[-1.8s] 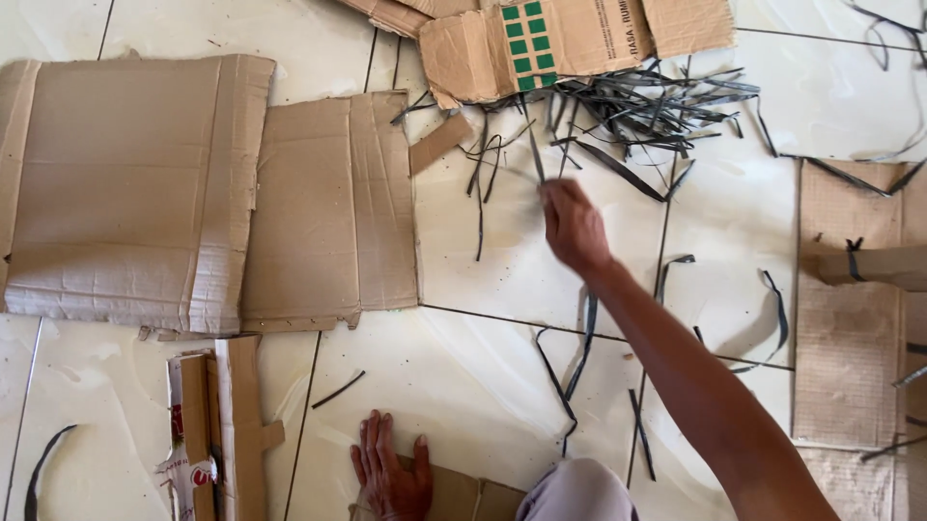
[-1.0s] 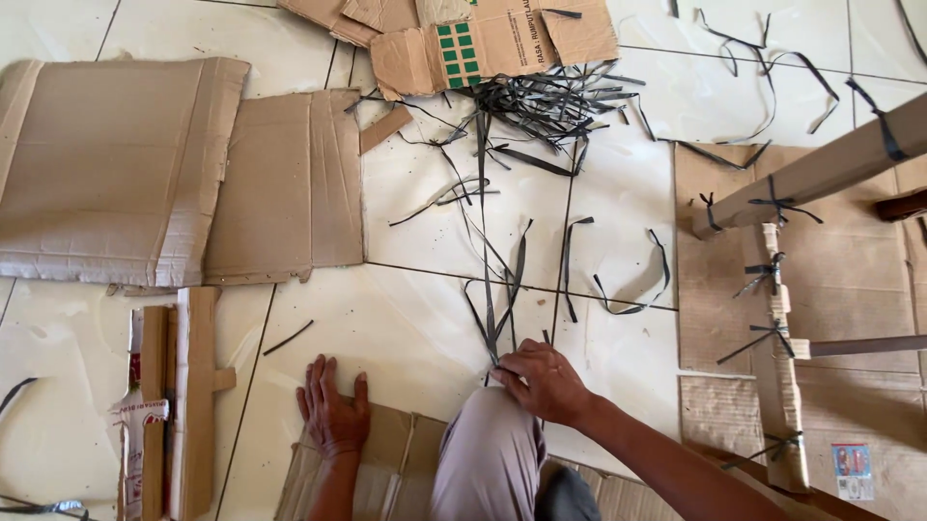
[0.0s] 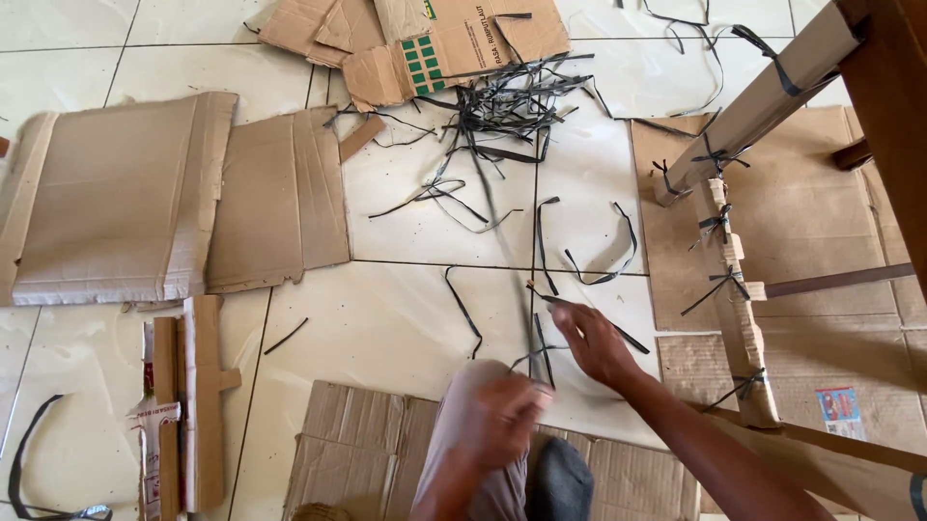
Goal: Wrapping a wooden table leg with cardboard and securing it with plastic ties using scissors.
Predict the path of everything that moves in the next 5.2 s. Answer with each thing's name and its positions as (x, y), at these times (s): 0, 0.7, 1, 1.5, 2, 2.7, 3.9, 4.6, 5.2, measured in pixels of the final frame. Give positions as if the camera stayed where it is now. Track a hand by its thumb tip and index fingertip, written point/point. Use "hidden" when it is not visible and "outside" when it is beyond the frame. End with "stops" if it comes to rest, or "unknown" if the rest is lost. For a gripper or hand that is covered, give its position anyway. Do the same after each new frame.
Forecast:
long black plastic tie: (521, 318) (509, 350) (524, 378) (520, 359) (595, 332) (682, 476) (794, 477) outside (741, 472)
shorter black plastic tie: (587, 313) (594, 311) (594, 311) (571, 297) (581, 250) stops
left hand: (541, 402)/(549, 398) (477, 286)/(493, 294) (499, 309)/(514, 319) (482, 298)/(505, 305) (588, 339)/(604, 353) (654, 438)/(677, 452) (828, 500)/(850, 438) (812, 415)/(846, 421) (752, 410)/(770, 402)
right hand: (560, 318)/(554, 310) (544, 418)/(559, 427) (554, 385)/(554, 378) (586, 311)/(589, 313) (612, 294)/(586, 300) (716, 509)/(705, 499) (768, 465)/(761, 454) (754, 456)/(787, 413) (775, 469)/(819, 444)

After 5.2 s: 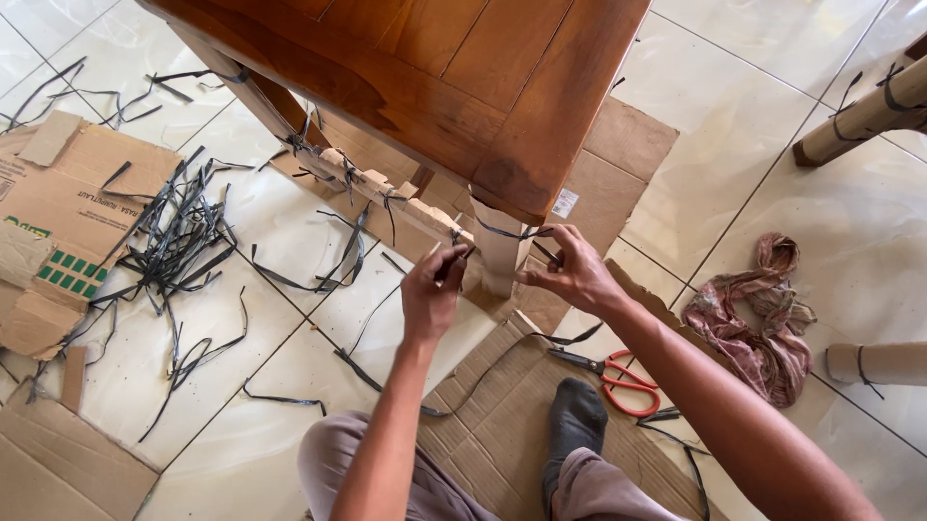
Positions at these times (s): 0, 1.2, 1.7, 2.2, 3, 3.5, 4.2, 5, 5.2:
long black plastic tie: (507, 301) (513, 310) (510, 294) (512, 294) (518, 293) (517, 292) (516, 284) (505, 269) (504, 265)
left hand: (465, 264)/(468, 248) (512, 282)/(513, 284) (516, 291)/(521, 291) (511, 308)/(517, 297) (513, 283)/(512, 290) (513, 278)/(515, 286) (522, 286)/(525, 288) (483, 268)/(485, 289) (480, 250)/(481, 277)
right hand: (518, 279)/(535, 236) (517, 319)/(511, 318) (510, 289)/(514, 281) (511, 292)/(514, 289) (531, 299)/(534, 294) (522, 278)/(535, 275) (517, 273)/(532, 266) (557, 244)/(553, 251) (550, 239)/(550, 251)

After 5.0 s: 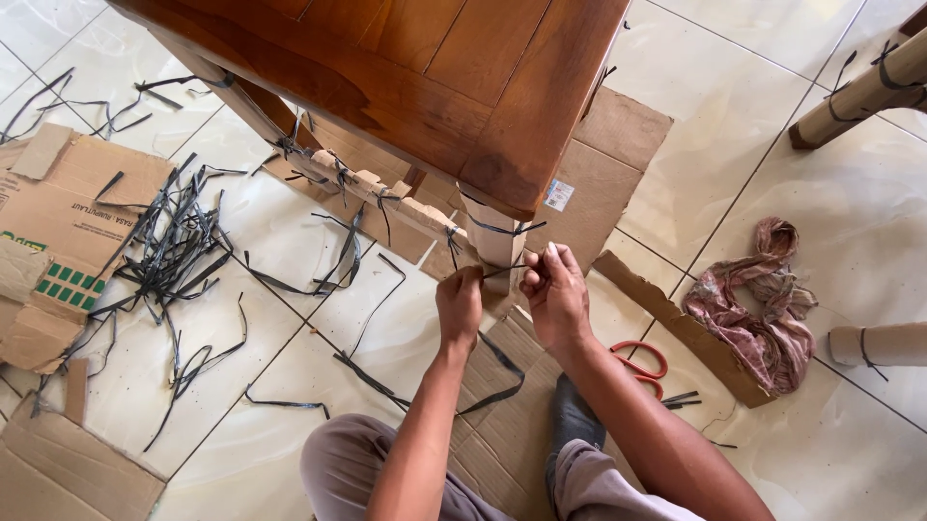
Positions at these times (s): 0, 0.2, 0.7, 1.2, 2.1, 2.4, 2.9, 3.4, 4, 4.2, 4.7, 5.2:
long black plastic tie: (500, 272) (499, 267) (501, 273) (511, 285) (509, 293) (506, 289) (509, 292) (506, 289) stops
left hand: (478, 271)/(480, 293) (474, 253)/(476, 281) (463, 240)/(471, 277) (495, 289)/(509, 295) (518, 303)/(528, 296) (518, 299)/(513, 289) (514, 299)/(517, 286) (504, 302)/(508, 293) (481, 285)/(498, 285) (501, 282)/(504, 287) (506, 287)/(506, 287) (503, 290)/(501, 286)
right hand: (553, 244)/(548, 252) (545, 239)/(546, 252) (541, 263)/(542, 277) (538, 246)/(537, 258) (513, 293)/(517, 284) (514, 290)/(515, 283) (513, 293)/(514, 289) (515, 287)/(509, 284) stops

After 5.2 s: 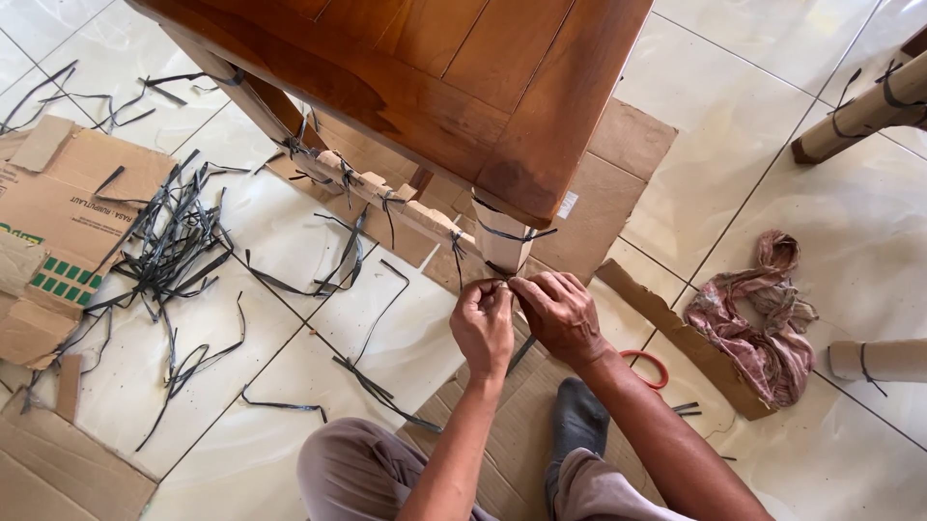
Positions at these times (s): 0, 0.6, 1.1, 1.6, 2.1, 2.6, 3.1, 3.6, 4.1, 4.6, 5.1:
red-handled scissors: (640, 368) (640, 368) (640, 368) (640, 368) (640, 368) (610, 377) (610, 376) (591, 366) (552, 337) (555, 330) (567, 341)
long black plastic tie: (505, 284) (504, 283) (506, 279) (512, 275) (514, 283) (515, 297) (505, 306) (504, 309) (501, 308) (501, 306) (500, 352)
left hand: (505, 291)/(503, 287) (501, 291)/(503, 281) (502, 277)/(504, 280) (500, 274)/(496, 272) (496, 278)/(495, 274) (512, 297)/(515, 298) (502, 308)/(507, 312) (502, 312)/(505, 317) (501, 311)/(504, 314) (501, 311)/(506, 311) (495, 323)/(500, 320)
right hand: (518, 287)/(512, 283) (511, 285)/(509, 280) (514, 282)/(514, 279) (532, 274)/(534, 276) (536, 299)/(537, 300) (594, 341)/(597, 334) (633, 397)/(625, 359) (595, 379)/(578, 346) (552, 351)/(545, 324) (545, 340)/(539, 315) (574, 360)/(564, 332)

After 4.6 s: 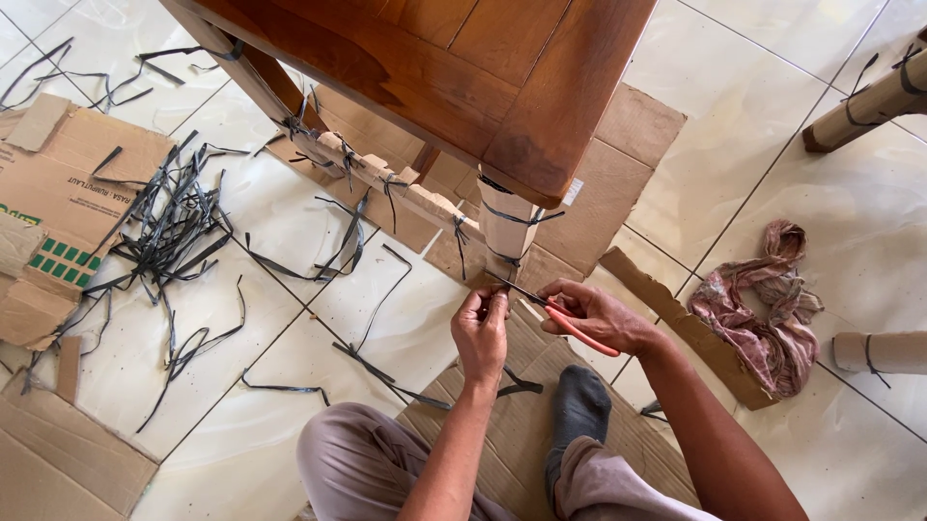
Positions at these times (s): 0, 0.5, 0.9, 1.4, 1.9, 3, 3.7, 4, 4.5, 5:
red-handled scissors: (556, 314) (568, 327) (575, 337) (600, 330) stops
long black plastic tie: (503, 289) (500, 336) (522, 344) (560, 377) (547, 341) (500, 283) (509, 288) (511, 289) (507, 291) (509, 298)
left hand: (503, 295)/(507, 294) (496, 307)/(501, 304) (514, 314)/(513, 311) (511, 285)/(480, 270) (530, 266)/(501, 238) (480, 250)/(486, 245) (500, 293)/(496, 296) (514, 297)/(512, 299) (514, 288)/(513, 291) (508, 301)/(509, 298)
right hand: (546, 324)/(540, 300) (575, 346)/(565, 318) (581, 337)/(578, 317) (610, 294)/(607, 297) (531, 250)/(529, 246) (492, 290)/(490, 256) (536, 284)/(528, 277) (530, 306)/(523, 298) (516, 330)/(512, 328) (524, 320)/(522, 322)

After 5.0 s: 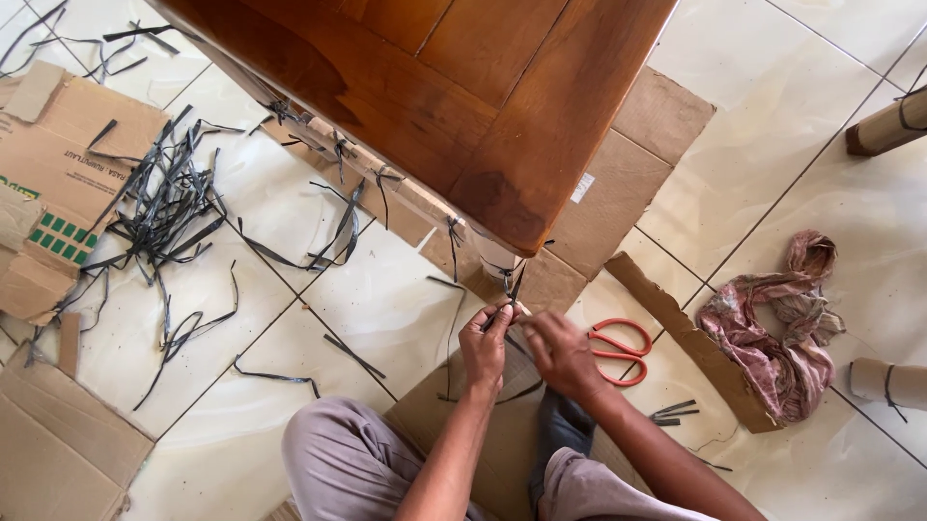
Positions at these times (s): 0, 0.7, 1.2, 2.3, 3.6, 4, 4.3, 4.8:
long black plastic tie: (511, 304) (507, 293) (507, 297) (509, 288) (505, 277) (503, 271) (502, 272) (505, 282)
left hand: (510, 306)/(511, 302) (501, 306)/(502, 299) (503, 288)/(502, 305) (514, 298)/(516, 303) (479, 264)/(484, 280) (473, 244)/(476, 265) (467, 252)/(471, 269) (498, 289)/(496, 315)
right hand: (525, 329)/(523, 330) (510, 300)/(514, 299) (515, 312)/(515, 308) (501, 290)/(511, 289) (548, 260)/(548, 272) (535, 268)/(534, 285) (521, 274)/(526, 287) (525, 278)/(529, 279)

